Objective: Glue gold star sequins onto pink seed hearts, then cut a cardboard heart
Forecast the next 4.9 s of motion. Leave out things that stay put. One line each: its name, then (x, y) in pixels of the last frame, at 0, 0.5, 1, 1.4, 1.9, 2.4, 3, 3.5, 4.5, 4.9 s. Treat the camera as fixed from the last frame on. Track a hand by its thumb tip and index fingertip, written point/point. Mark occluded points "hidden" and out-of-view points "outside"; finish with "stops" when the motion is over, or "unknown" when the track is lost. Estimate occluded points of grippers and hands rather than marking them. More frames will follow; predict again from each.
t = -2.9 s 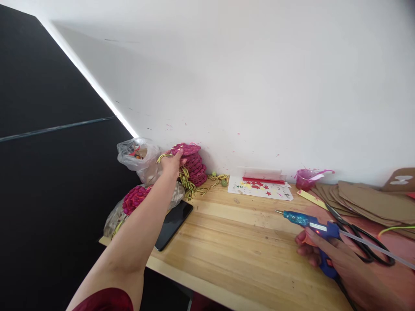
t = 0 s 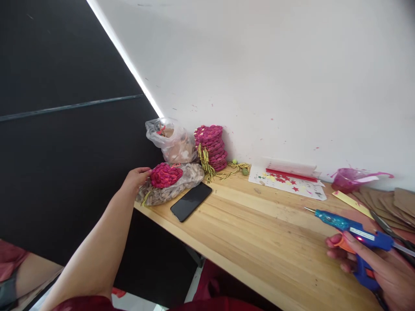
pink seed heart with orange loop: (166, 175) (172, 176) (239, 204) (309, 255) (298, 236) (303, 239) stops
blue hot glue gun: hidden hidden (366, 234) (399, 237) (395, 238) (395, 237) (392, 236) (397, 237) (394, 234) (394, 235)
left hand: (152, 167)/(151, 169) (159, 172)/(159, 170) (218, 196)/(217, 191) (282, 238)/(277, 230) (284, 229)/(274, 220) (277, 241)/(270, 215) (276, 215)/(270, 220) (264, 176)/(261, 181) (290, 186)/(290, 189) (291, 190)/(291, 190)

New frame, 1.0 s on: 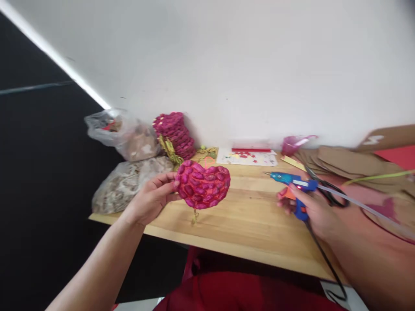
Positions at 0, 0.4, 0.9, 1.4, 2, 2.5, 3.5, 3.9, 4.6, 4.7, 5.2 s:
pink seed heart with orange loop: (203, 185) (262, 211) (256, 199) (261, 201) stops
blue hot glue gun: (298, 183) (316, 179) (314, 181) (315, 180) stops
left hand: (180, 183)/(182, 178) (241, 204)/(238, 199) (245, 196)/(238, 192) (241, 208)/(234, 188) (238, 187)/(234, 192) (228, 155)/(227, 160) (251, 160)/(252, 162) (252, 163)/(253, 163) (252, 164)/(249, 167) (252, 163)/(250, 167) (250, 153)/(246, 158)
right hand: (289, 183)/(284, 191) (303, 179)/(296, 188) (302, 178)/(298, 189) (301, 178)/(297, 183) (299, 179)/(296, 184) (301, 178)/(296, 187) stops

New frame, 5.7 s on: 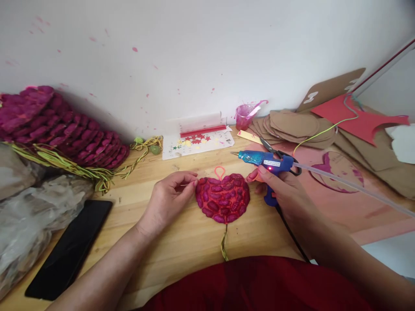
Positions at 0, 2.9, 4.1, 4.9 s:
blue hot glue gun: (270, 162) (228, 180) (261, 177) (261, 177)
red star sequin: (197, 179) hidden (203, 185) (204, 186)
left hand: (197, 182)/(199, 184) (192, 204)/(198, 200) (195, 196)/(200, 188) (194, 196)/(201, 188)
right hand: (258, 167)/(253, 175) (222, 191)/(237, 202) (252, 184)/(269, 217) (253, 185)/(267, 215)

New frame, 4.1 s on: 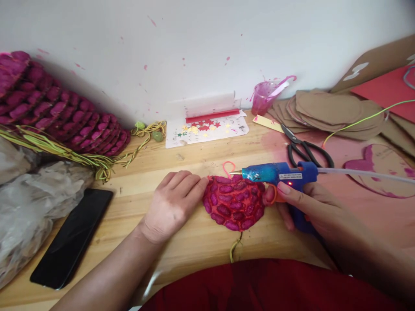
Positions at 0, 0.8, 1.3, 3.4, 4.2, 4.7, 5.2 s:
blue hot glue gun: (287, 175) (286, 175) (285, 174) hidden hidden (302, 164) (288, 179)
gold star sequin: hidden hidden hidden hidden hidden (198, 129) (196, 174)
left hand: (201, 191)/(208, 183) (200, 191)/(209, 182) (199, 190)/(211, 182) (195, 132)/(197, 134) (204, 139)/(203, 143) (197, 133)/(199, 136) (193, 174)/(193, 175)
right hand: (274, 183)/(294, 224) (275, 184)/(290, 221) (272, 182)/(279, 212) unknown

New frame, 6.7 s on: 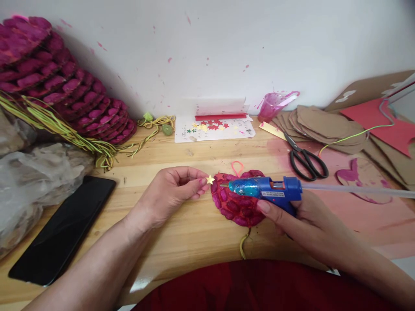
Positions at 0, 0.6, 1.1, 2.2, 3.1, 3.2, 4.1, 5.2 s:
blue hot glue gun: (270, 190) (265, 167) (255, 182) (251, 179) (263, 159) (272, 143) (255, 115) (261, 191)
gold star sequin: (210, 180) (223, 195) (227, 203) (226, 200) (223, 195) (223, 194) (218, 191) hidden
gold star sequin: hidden hidden hidden hidden (236, 179) (244, 163) hidden (226, 139)
left hand: (211, 181)/(208, 182) (224, 198)/(221, 196) (228, 206)/(227, 204) (226, 201)/(224, 202) (225, 197)/(221, 197) (225, 195)/(221, 197) (217, 192)/(217, 194) (222, 233)/(228, 242)
right hand: (258, 205)/(242, 195) (240, 188)/(251, 203) (231, 205)/(239, 219) (232, 200)/(237, 216) (240, 179)/(251, 191) (246, 163)/(256, 172) (238, 127)/(242, 134) (253, 210)/(270, 228)

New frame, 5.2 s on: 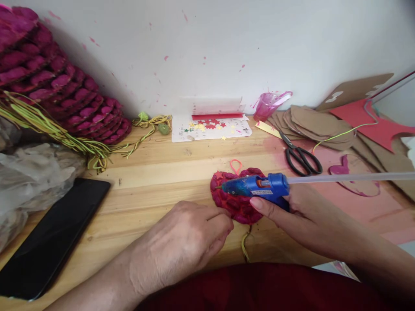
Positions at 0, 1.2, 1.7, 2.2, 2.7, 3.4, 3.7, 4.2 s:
blue hot glue gun: (261, 187) (257, 188) (257, 188) (263, 186) (315, 173) (309, 175) stops
left hand: (223, 231)/(230, 240) (220, 231)/(223, 240) (221, 230)/(223, 237) (225, 231)/(229, 236) (208, 191)/(212, 189) (207, 196)/(213, 191) (207, 198)/(216, 192) (207, 198)/(217, 192)
right hand: (254, 207)/(271, 223) (250, 205)/(262, 217) (251, 204)/(259, 215) (253, 199)/(274, 221) (300, 174)/(291, 192) (296, 180)/(284, 195) stops

